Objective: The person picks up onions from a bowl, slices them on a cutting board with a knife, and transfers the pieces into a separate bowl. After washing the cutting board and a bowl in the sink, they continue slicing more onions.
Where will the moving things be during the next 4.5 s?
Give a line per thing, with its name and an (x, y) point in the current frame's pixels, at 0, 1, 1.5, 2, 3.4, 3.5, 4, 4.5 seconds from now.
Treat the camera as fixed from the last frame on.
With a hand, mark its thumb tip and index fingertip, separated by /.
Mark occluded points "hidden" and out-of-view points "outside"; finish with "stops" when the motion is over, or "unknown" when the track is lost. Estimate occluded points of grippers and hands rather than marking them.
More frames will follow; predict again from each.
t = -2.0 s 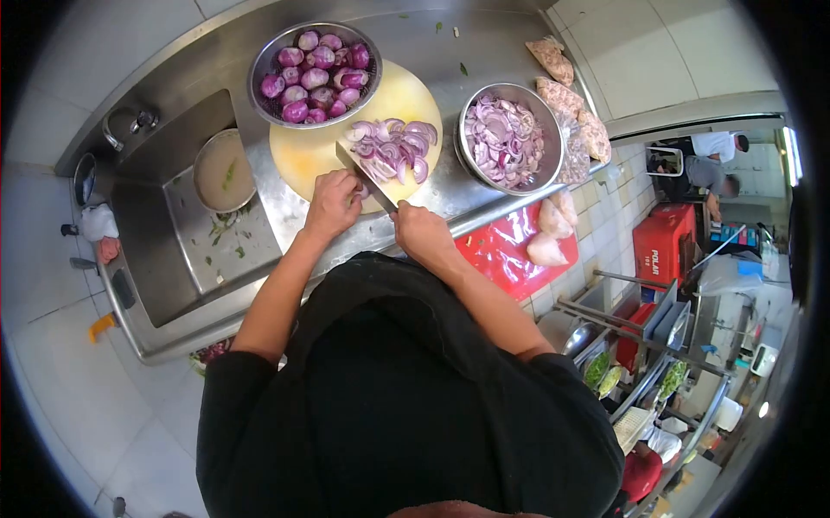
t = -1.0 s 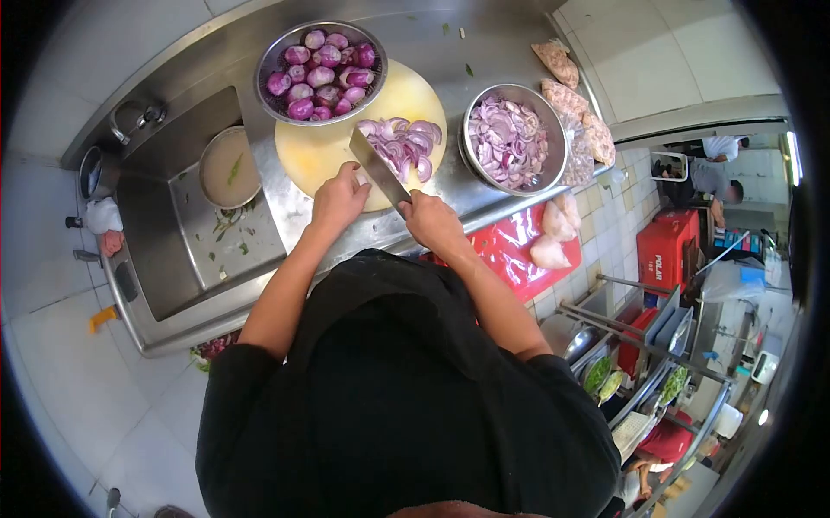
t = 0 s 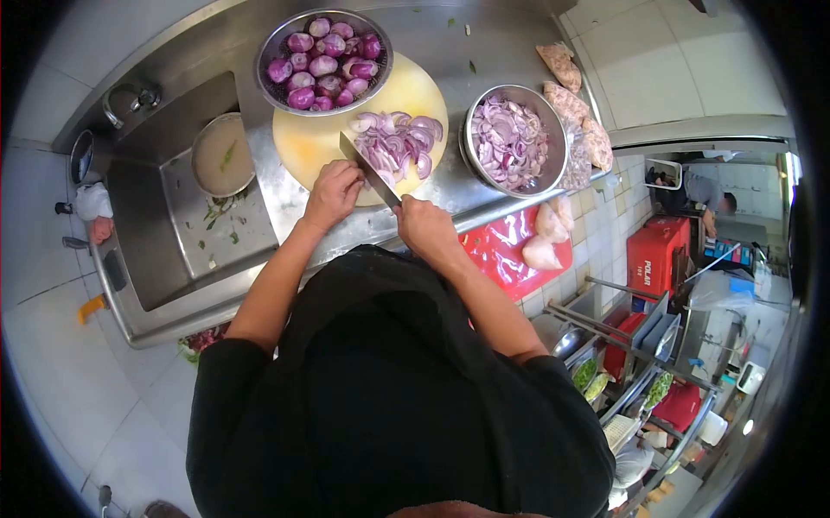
cleaver with wooden handle: (372, 172) (423, 166) (563, 211) (499, 183) (498, 205) (532, 203) (590, 197) (437, 140)
bunch of onion slices: (399, 142) (399, 142) (399, 142) (404, 144) (448, 131) (495, 130) (507, 125) hidden
small handful of onion slices: hidden hidden hidden hidden (424, 132) (424, 132) (424, 132) (399, 130)
left hand: (361, 182)/(360, 176) (369, 190)/(367, 182) (527, 174)/(523, 139) (394, 191)/(379, 142) (460, 139)/(458, 117) (506, 139)/(506, 117) (515, 127)/(509, 112) (391, 142)/(374, 110)
right hand: (398, 210)/(408, 213) (444, 204)/(451, 191) (542, 230)/(551, 223) (468, 207)/(477, 207) (452, 217)/(450, 223) (481, 214)/(478, 216) (534, 224)/(531, 224) (445, 179)/(442, 175)

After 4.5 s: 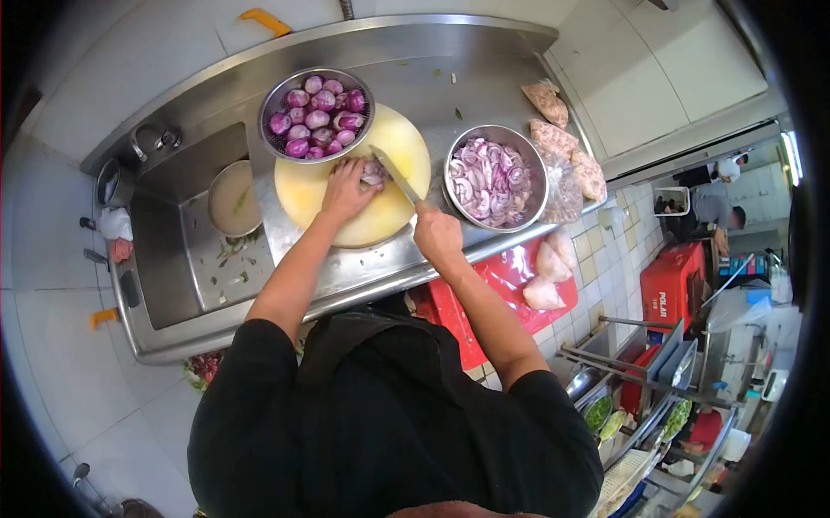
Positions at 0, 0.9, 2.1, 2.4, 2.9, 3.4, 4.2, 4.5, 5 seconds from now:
cleaver with wooden handle: (398, 177) (388, 242) (375, 197) stops
steel bowl of sliced onions: (495, 179) (495, 179) (495, 179) (495, 179) (493, 196) (504, 192) (505, 193) (500, 200) (489, 199)
small handful of onion slices: (371, 172) (385, 194) hidden hidden hidden hidden hidden hidden hidden
left hand: (377, 187)/(361, 158) (383, 197)/(378, 180) (467, 134)/(472, 125) (459, 135)/(450, 112) (462, 164)/(463, 161) (461, 170)/(463, 168) (457, 177)/(462, 173) (453, 183)/(459, 179) (442, 173)/(440, 173)
right hand: (425, 218)/(423, 214) (389, 261)/(388, 261) (382, 224)/(386, 215) (491, 228)/(481, 235) (509, 232)/(512, 229) (527, 227)/(531, 220) (529, 231)/(532, 223) (524, 239)/(528, 228) (519, 235)/(519, 231)

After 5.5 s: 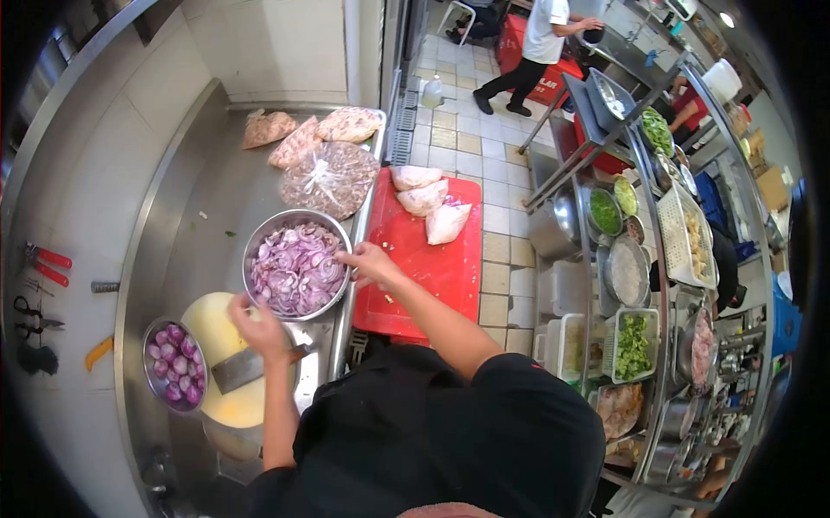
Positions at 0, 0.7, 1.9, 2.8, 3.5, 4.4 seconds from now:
left hand: (259, 300)/(249, 296) (372, 254)/(354, 223) (367, 251)/(354, 221) (339, 322)/(334, 294) (173, 469)/(173, 470) (157, 460)/(163, 460)
right hand: (338, 256)/(348, 259) (408, 92)/(408, 93) (395, 114)/(394, 122) (356, 229)/(338, 218) (247, 458)/(249, 457) (212, 464)/(216, 466)

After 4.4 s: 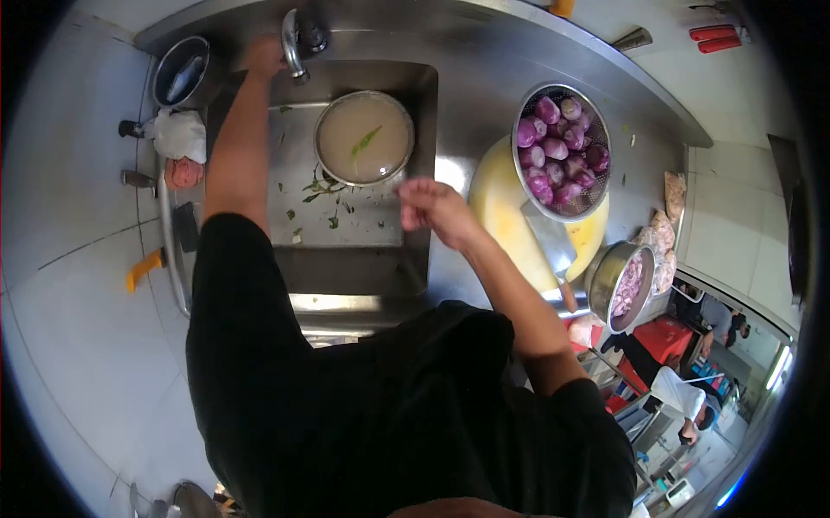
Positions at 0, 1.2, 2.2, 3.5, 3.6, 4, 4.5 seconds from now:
cleaver with wooden handle: (551, 246) (551, 246) (554, 243) (570, 286) (570, 289) (562, 295) (544, 269)
left hand: (292, 29)/(295, 40) (267, 47)/(270, 48) (275, 116)/(269, 114) (546, 288)/(558, 270) (546, 289)/(555, 273) stops
right hand: (405, 191)/(397, 194) (408, 245)/(413, 253) (564, 302)/(573, 292) (576, 331)/(576, 332) (575, 337)/(577, 340) (566, 344)/(571, 347) (555, 319)/(555, 318)

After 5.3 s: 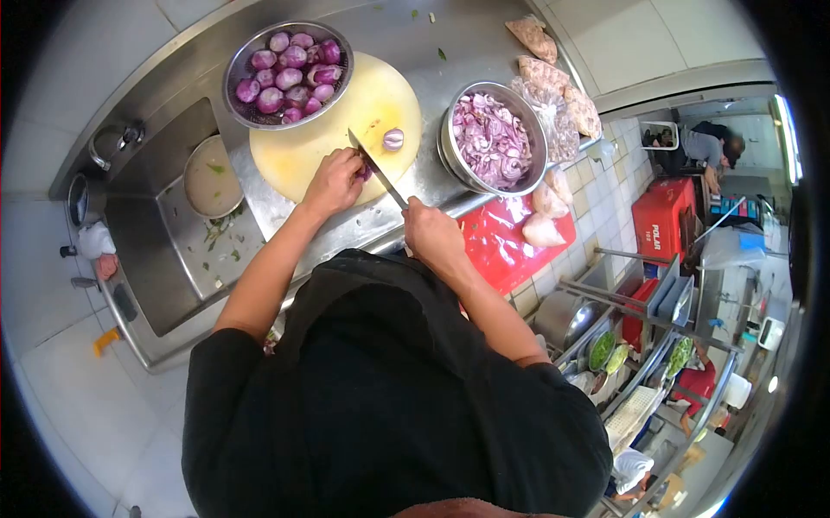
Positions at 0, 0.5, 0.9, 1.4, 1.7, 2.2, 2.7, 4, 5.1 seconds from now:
cleaver with wooden handle: (379, 171) (375, 173) (380, 172) (382, 169) (378, 171) (374, 172) (375, 175) (393, 155) (377, 174)
red onion half: (393, 139) (393, 139) (393, 139) (393, 139) (393, 139) (393, 139) (393, 139) (363, 169) (362, 170)
left hand: (357, 181)/(360, 170) (359, 179)/(358, 172) (360, 177)/(359, 166) (350, 174)/(354, 164) (355, 174)/(356, 169) (353, 174)/(354, 168) (350, 173)/(352, 168) (359, 172)/(355, 153) (359, 180)/(358, 172)
right hand: (406, 213)/(414, 214) (403, 212)/(410, 214) (406, 208)/(414, 207) (407, 215)/(417, 214) (405, 217)/(414, 217) (402, 216)/(411, 218) (407, 217)/(416, 217) (417, 198)/(425, 201) (408, 211)/(415, 214)

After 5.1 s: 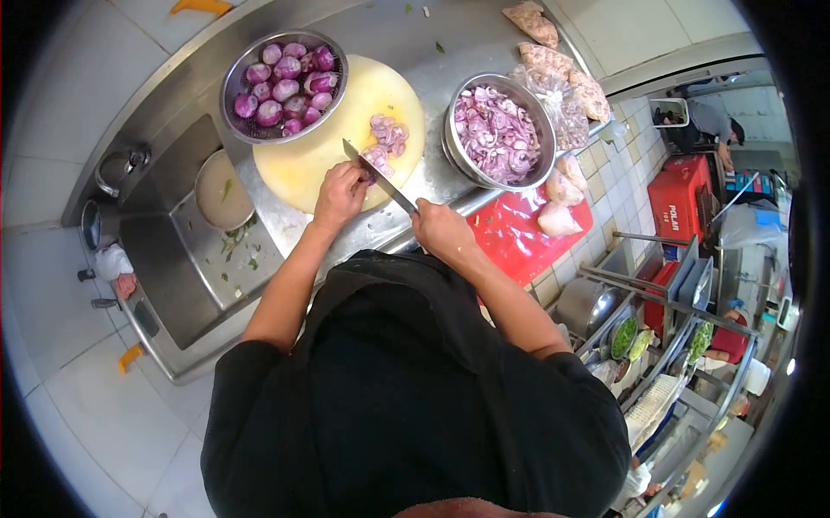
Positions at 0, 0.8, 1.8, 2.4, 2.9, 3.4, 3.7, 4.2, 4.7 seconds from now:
cleaver with wooden handle: (381, 179) (384, 172) (380, 179) (386, 173) (386, 157) (379, 177) (375, 177) (373, 177) (383, 170)
peeled red onion: hidden hidden hidden (309, 112) (352, 162) (358, 178) (358, 176) (358, 178) (354, 183)
left hand: (365, 186)/(363, 178) (368, 182)/(368, 178) (364, 181)/(363, 177) (313, 117)/(309, 107) (352, 169)/(349, 157) (352, 187)/(355, 180) (353, 187)/(355, 181) (351, 187)/(353, 182) (356, 181)/(353, 172)
right hand: (416, 215)/(423, 216) (417, 215)/(425, 213) (413, 218)/(422, 217) (421, 205)/(430, 202) (416, 197)/(425, 194) (414, 216)/(422, 214) (410, 215)/(416, 216) (409, 217)/(418, 219) (414, 208)/(423, 208)

